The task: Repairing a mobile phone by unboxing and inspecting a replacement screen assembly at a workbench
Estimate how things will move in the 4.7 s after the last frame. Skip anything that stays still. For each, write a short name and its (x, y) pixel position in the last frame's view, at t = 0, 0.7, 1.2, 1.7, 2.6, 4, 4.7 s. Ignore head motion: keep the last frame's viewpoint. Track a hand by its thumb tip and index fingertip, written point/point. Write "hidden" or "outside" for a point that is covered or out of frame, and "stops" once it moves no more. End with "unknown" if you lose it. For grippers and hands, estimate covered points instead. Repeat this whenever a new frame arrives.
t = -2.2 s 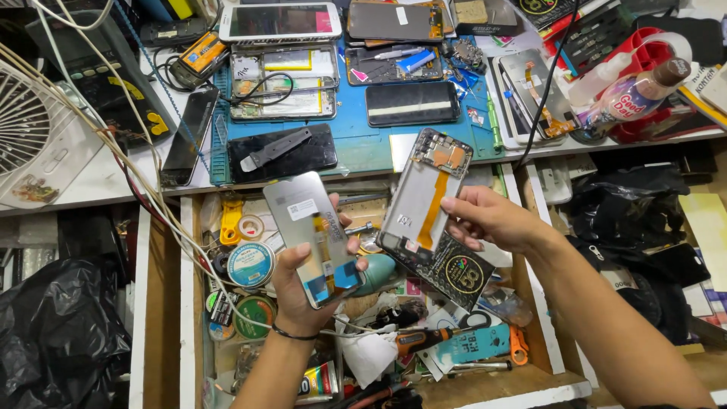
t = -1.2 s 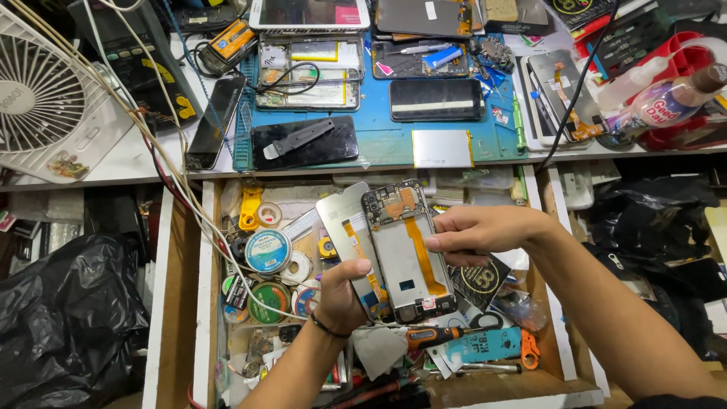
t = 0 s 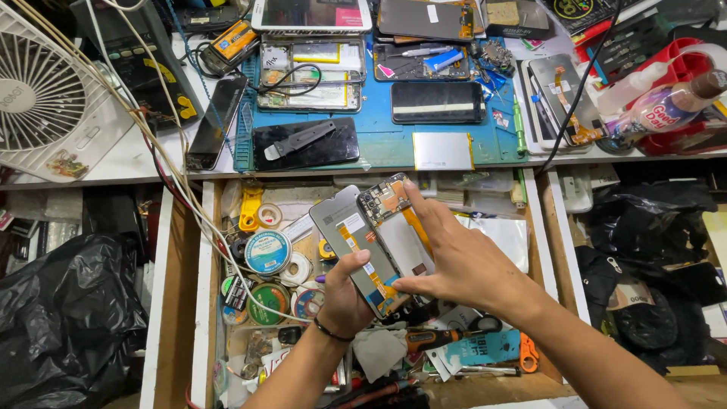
replacement phone screen with silver back: (354, 248) (359, 250) (363, 248) (358, 246) (350, 242) (374, 254) (369, 249)
opened phone frame with orange ribbon cable: (400, 241) (404, 241) (414, 229) (473, 184) (437, 155) (434, 150) (434, 150)
left hand: (363, 249)/(399, 235) (354, 236)/(397, 218) (337, 235)/(386, 208) (315, 226)/(381, 205) (304, 224)/(370, 202) (328, 224)/(405, 214) (327, 223)/(397, 214)
right hand: (393, 287)/(404, 183) (398, 288)/(403, 189) (414, 278)/(418, 178) (459, 228)/(479, 139) (464, 184)/(419, 139) (429, 171)/(425, 174) (522, 327)/(534, 322)

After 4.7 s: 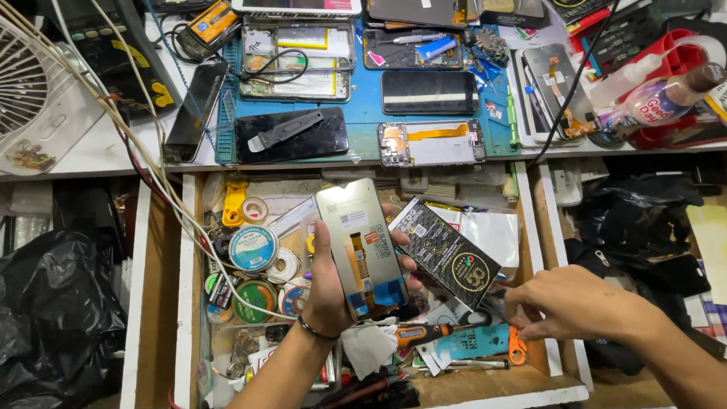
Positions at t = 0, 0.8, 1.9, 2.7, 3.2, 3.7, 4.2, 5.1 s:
replacement phone screen with silver back: (361, 249) (382, 264) (340, 244) (338, 243) (270, 199) (343, 158) (393, 151) (385, 128)
opened phone frame with orange ribbon cable: (431, 143) (431, 143) (430, 147) (434, 143) (454, 129) (506, 40) (486, 51) (427, 106)
left hand: (317, 222)/(391, 212) (342, 232)/(419, 243) (287, 221)/(361, 198) (285, 221)/(359, 197) (213, 205)/(278, 154) (319, 170)/(320, 115) (396, 159)/(371, 104) (380, 132)/(358, 90)
right hand: (515, 324)/(527, 319) (398, 205)/(399, 196) (442, 184)/(416, 132) (446, 170)/(403, 131) (452, 163)/(417, 88) (519, 74)/outside (501, 91)/outside (442, 164)/outside

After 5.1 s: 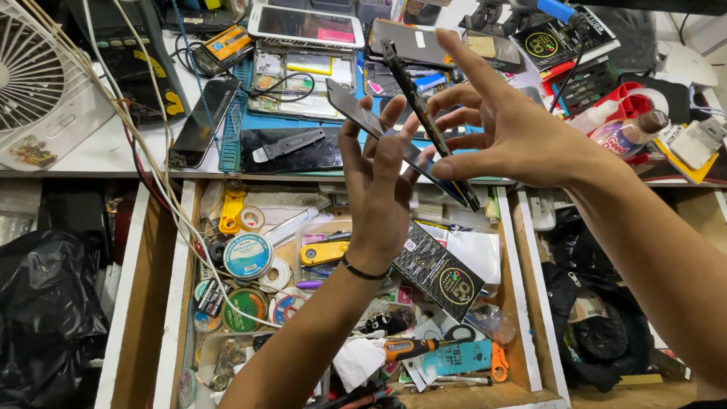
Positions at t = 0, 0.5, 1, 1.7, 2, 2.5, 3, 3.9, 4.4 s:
replacement phone screen with silver back: (392, 142) (407, 129) (439, 156) (443, 117) hidden hidden hidden hidden hidden
opened phone frame with orange ribbon cable: (429, 125) (433, 142) (448, 156) (455, 117) (447, 123) (408, 188) (420, 207) (423, 223) (416, 226)
left hand: (389, 144)/(369, 109) (423, 149)/(403, 108) (455, 173)/(435, 123) (449, 158)/(451, 127) (442, 168)/(451, 158) (385, 224)/(391, 207) (368, 212)/(371, 216) (405, 227)/(394, 208) (404, 237)/(403, 214)
right hand: (441, 175)/(440, 36) (445, 189)/(445, 59) (456, 211)/(468, 82) (437, 143)/(489, 49) (423, 145)/(483, 60) (445, 172)/(403, 177) (452, 204)/(417, 196) (425, 218)/(431, 188) (422, 222)/(431, 193)

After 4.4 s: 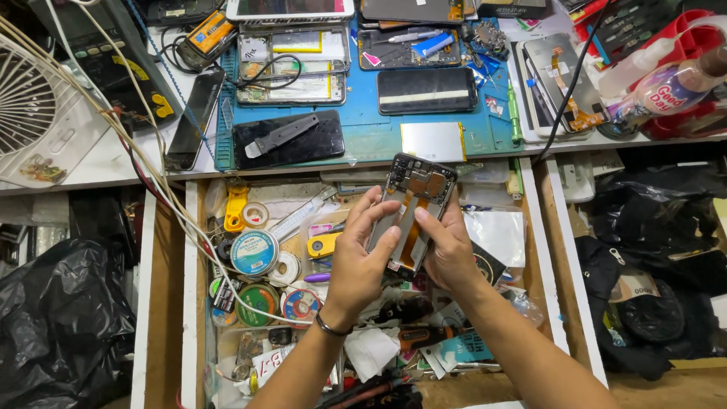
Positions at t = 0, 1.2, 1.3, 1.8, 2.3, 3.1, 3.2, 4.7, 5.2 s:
opened phone frame with orange ribbon cable: (411, 216) (417, 216) (419, 213) (427, 211) (425, 216) (425, 215) (425, 215) (468, 190) (478, 178)
left hand: (397, 230)/(396, 204) (402, 237)/(409, 222) (403, 238)/(414, 223) (398, 228)/(421, 239) (399, 227)/(420, 240) (400, 225)/(421, 244) (401, 226)/(421, 245) (338, 255)/(342, 246) (438, 269)/(438, 259)
right hand: (418, 211)/(427, 177) (425, 203)/(435, 172) (425, 201)/(435, 170) (426, 197)/(440, 171) (427, 193)/(432, 179) (427, 198)/(426, 189) (427, 198)/(427, 187) (473, 172)/(484, 160) (488, 169)/(499, 151)

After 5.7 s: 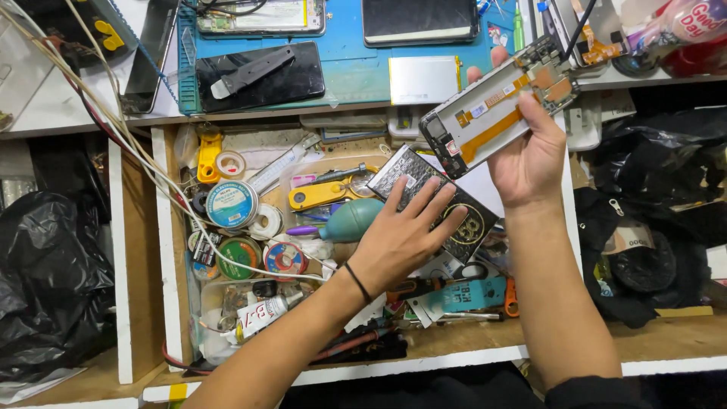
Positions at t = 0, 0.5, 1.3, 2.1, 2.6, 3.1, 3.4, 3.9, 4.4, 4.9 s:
opened phone frame with orange ribbon cable: (499, 108) (614, 90) (475, 130) (482, 127) (478, 127) (474, 131) (451, 144) (434, 154) stops
black screen box with gold logo: (433, 204) (437, 137) (510, 183) stops
teal rubber air blower: (354, 220) (357, 219) (362, 218) (447, 307) stops
yellow folding magnifier: (332, 190) (332, 190) (332, 190) (332, 190) (328, 171) (333, 169) (329, 175) (314, 169) stops
left hand: (429, 232)/(457, 213) (445, 160)/(473, 137) (363, 245)/(355, 188) (359, 220)/(367, 200) (289, 176)/(302, 174) (297, 183)/(314, 175) (307, 188)/(317, 189) (342, 200)/(342, 205) (419, 167)/(415, 141) (432, 160)/(428, 137)
right hand: (524, 94)/(506, 61) (650, 67)/(640, 25) (489, 120)/(473, 86) (498, 117)/(482, 83) (493, 117)/(476, 82) (490, 119)/(476, 85) (462, 134)/(468, 90) (440, 150)/(442, 108) (439, 149)/(421, 115) (442, 145)/(422, 126)

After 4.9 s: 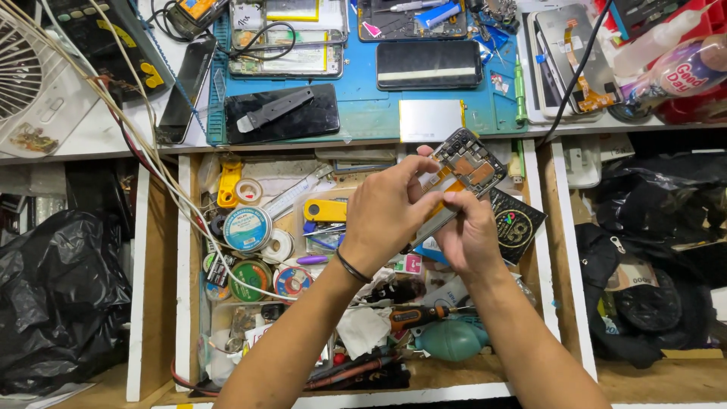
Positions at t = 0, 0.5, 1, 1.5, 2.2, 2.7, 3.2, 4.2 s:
opened phone frame with orange ribbon cable: (445, 191) (446, 189) (447, 192) (466, 182) (458, 187) (443, 191) (435, 200) (453, 191)
yellow folding magnifier: (329, 210) (329, 210) (329, 210) (351, 211) stops
metal tweezers: hidden hidden hidden hidden hidden (303, 162) (398, 167) hidden
left hand: (439, 197)/(435, 176) (447, 190)/(441, 179) (454, 205)/(450, 188) (336, 230)/(338, 229) (319, 231)/(327, 221) (274, 194)/(298, 191) (380, 193)/(383, 181) (353, 225)/(364, 234)
right hand: (448, 184)/(430, 166) (442, 195)/(445, 152) (444, 190)/(443, 164) (468, 174)/(486, 129) (463, 178)/(480, 132) (440, 187)/(460, 132) (432, 193)/(444, 145) (455, 184)/(476, 135)

